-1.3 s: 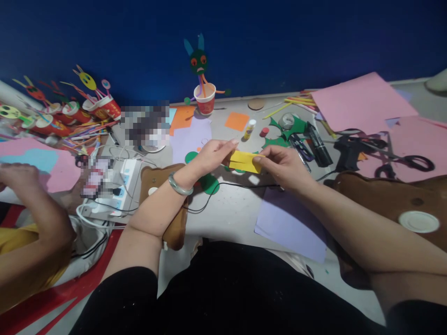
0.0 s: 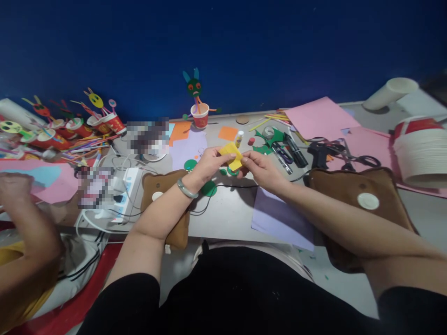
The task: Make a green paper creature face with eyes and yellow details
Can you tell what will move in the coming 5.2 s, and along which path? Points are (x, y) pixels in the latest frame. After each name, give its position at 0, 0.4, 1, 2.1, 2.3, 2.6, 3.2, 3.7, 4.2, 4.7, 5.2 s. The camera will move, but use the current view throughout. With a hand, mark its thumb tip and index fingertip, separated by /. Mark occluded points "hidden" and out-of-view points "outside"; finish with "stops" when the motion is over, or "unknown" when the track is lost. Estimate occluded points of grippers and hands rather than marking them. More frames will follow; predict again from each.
folded yellow paper: (231, 154) (223, 144) (216, 139) (222, 141) (221, 141) (223, 141) (234, 154) (241, 168) (240, 173) (237, 170) (234, 171)
black-handled scissors: (350, 158) (350, 158) (350, 158) (354, 131) (355, 125) (274, 129) (269, 139) (269, 138) (265, 140) (260, 141) (256, 145)
left hand: (239, 154)/(235, 156) (224, 146)/(224, 143) (224, 147)/(220, 140) (225, 145)/(224, 142) (226, 147)/(225, 143) (225, 146)/(226, 145) (239, 157)/(239, 157) (246, 170)/(234, 169) (246, 172)/(235, 171) (239, 164)/(232, 169) (248, 165)/(236, 165)
right hand: (234, 157)/(237, 164) (288, 164)/(287, 165) (283, 176)/(282, 172) unknown

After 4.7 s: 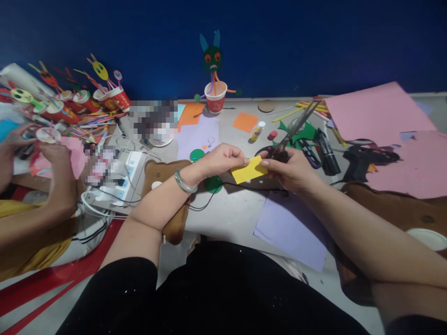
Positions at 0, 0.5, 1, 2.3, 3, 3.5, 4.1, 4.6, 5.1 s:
black-handled scissors: (286, 140) (279, 145) (275, 150) (287, 153) stops
left hand: (252, 162)/(242, 167) (263, 167)/(248, 163) (257, 162)/(243, 165) (263, 150)/(241, 159) (266, 156)/(243, 162) (266, 154)/(243, 160) (267, 161)/(248, 161) (267, 167)/(249, 164) (267, 166)/(248, 166)
right hand: (254, 162)/(260, 156) (248, 172)/(257, 164) (243, 172)/(256, 171) (248, 165)/(256, 165) (247, 164)/(257, 168) (248, 164)/(256, 164) (250, 160)/(259, 167) stops

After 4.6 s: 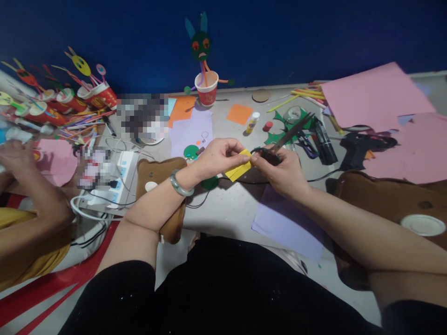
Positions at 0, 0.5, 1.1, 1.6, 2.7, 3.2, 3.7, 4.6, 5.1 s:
folded yellow paper: (238, 167) (238, 169) (238, 171) (237, 170) (240, 166) (244, 162) (247, 159) (261, 142) (248, 155)
black-handled scissors: (279, 145) (280, 146) (276, 146) (279, 148) (284, 147) (289, 145) (295, 143) (328, 123) (309, 122)
left hand: (261, 160)/(244, 158) (262, 159)/(243, 160) (263, 161)/(244, 161) (260, 155)/(245, 160) (245, 154)/(242, 158) (245, 153)/(241, 156) (244, 152)/(241, 155) (235, 140)/(234, 143) (242, 149)/(238, 154)
right hand: (244, 154)/(257, 162) (244, 156)/(256, 163) (243, 158)/(254, 163) (243, 159)/(256, 165) (244, 157)/(258, 161) (249, 154)/(263, 161) (250, 151)/(264, 158) (270, 134)/(282, 143) (269, 128)/(271, 144)

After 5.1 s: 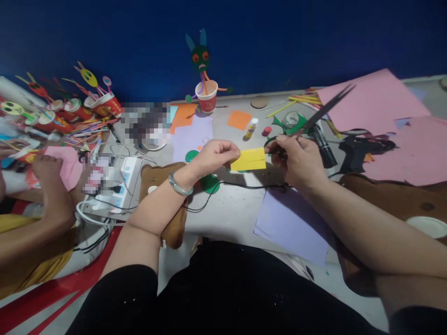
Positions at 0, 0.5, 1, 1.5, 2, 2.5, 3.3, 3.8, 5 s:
folded yellow paper: (248, 159) (247, 162) (245, 160) (248, 176) (241, 169) (239, 160) (224, 126) (224, 126) (219, 122)
black-handled scissors: (305, 128) (281, 141) (284, 142) (273, 148) (272, 149) (278, 144) (276, 144) (262, 150) (248, 162)
left hand: (241, 153)/(238, 159) (247, 142)/(235, 160) (248, 141)/(237, 157) (262, 160)/(235, 169) (256, 148)/(229, 161) (244, 131)/(226, 152) (234, 125)/(230, 133) (232, 125)/(227, 128) (219, 115)/(221, 125)
right hand: (268, 134)/(270, 149) (249, 153)/(263, 161) (248, 156)/(264, 164) (245, 163)/(259, 169) (243, 165)/(257, 168) (246, 160)/(253, 166) (248, 155)/(250, 165) (249, 172)/(240, 161) (259, 179)/(247, 181)

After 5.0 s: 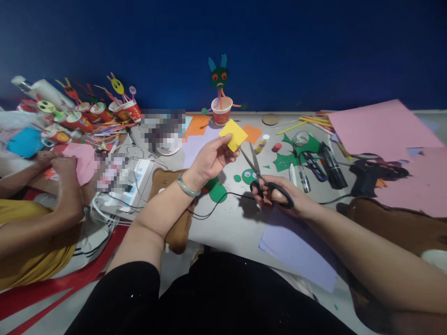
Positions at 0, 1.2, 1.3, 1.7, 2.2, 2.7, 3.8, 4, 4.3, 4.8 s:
folded yellow paper: (233, 135) (242, 147) (242, 148) (246, 150) (245, 150) (243, 148) (250, 157) (250, 156) (249, 158) (250, 165)
black-handled scissors: (259, 176) (269, 172) (268, 171) (274, 171) (275, 167) (269, 167) (271, 171) (270, 170) (270, 171) (288, 159)
left hand: (233, 129)/(235, 138) (256, 148)/(243, 154) (256, 149)/(243, 156) (258, 154)/(247, 160) (257, 153)/(244, 159) (255, 152)/(243, 157) (264, 167)/(251, 165) (264, 166)/(250, 166) (264, 169)/(249, 167) (259, 174)/(251, 174)
right hand: (270, 193)/(256, 193) (287, 183)/(261, 189) (288, 180)/(260, 189) (301, 177)/(269, 190) (301, 174)/(277, 193) (288, 180)/(276, 195) (293, 175)/(274, 197) (291, 179)/(275, 199) (289, 180)/(274, 198) (257, 178)/(273, 170)

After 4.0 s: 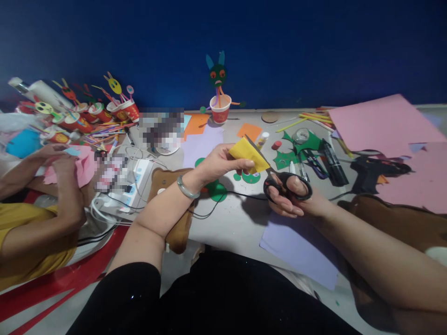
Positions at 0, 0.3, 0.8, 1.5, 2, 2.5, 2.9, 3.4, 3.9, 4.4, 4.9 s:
folded yellow paper: (249, 154) (248, 157) (249, 163) (250, 167) (234, 160) (219, 154) stops
black-handled scissors: (270, 168) (269, 169) (288, 157) (278, 160) (283, 152) (290, 151) (295, 148) (309, 148) (301, 161) (309, 164) (294, 154)
yellow paper strip: hidden hidden (253, 177) (258, 193) (258, 193) (258, 193) (259, 195) (265, 161) (263, 173) (262, 176) (253, 152)
left hand: (263, 165)/(249, 164) (264, 168)/(249, 166) (259, 173)/(251, 172) (250, 173)/(249, 171) (232, 164)/(234, 151) (248, 189)/(245, 191) (246, 188)/(245, 191) (253, 165)/(249, 166) (262, 173)/(255, 176) (261, 172)/(255, 178) (257, 156)/(246, 157)
right hand: (291, 177)/(275, 197) (289, 178)/(274, 196) (257, 177)/(273, 168) (253, 178)/(270, 170) (254, 171)/(275, 166) (258, 168)/(278, 163) (260, 165)/(281, 160) (266, 163)/(285, 159) (258, 175)/(282, 164) (261, 172)/(288, 165) (257, 173)/(278, 165)

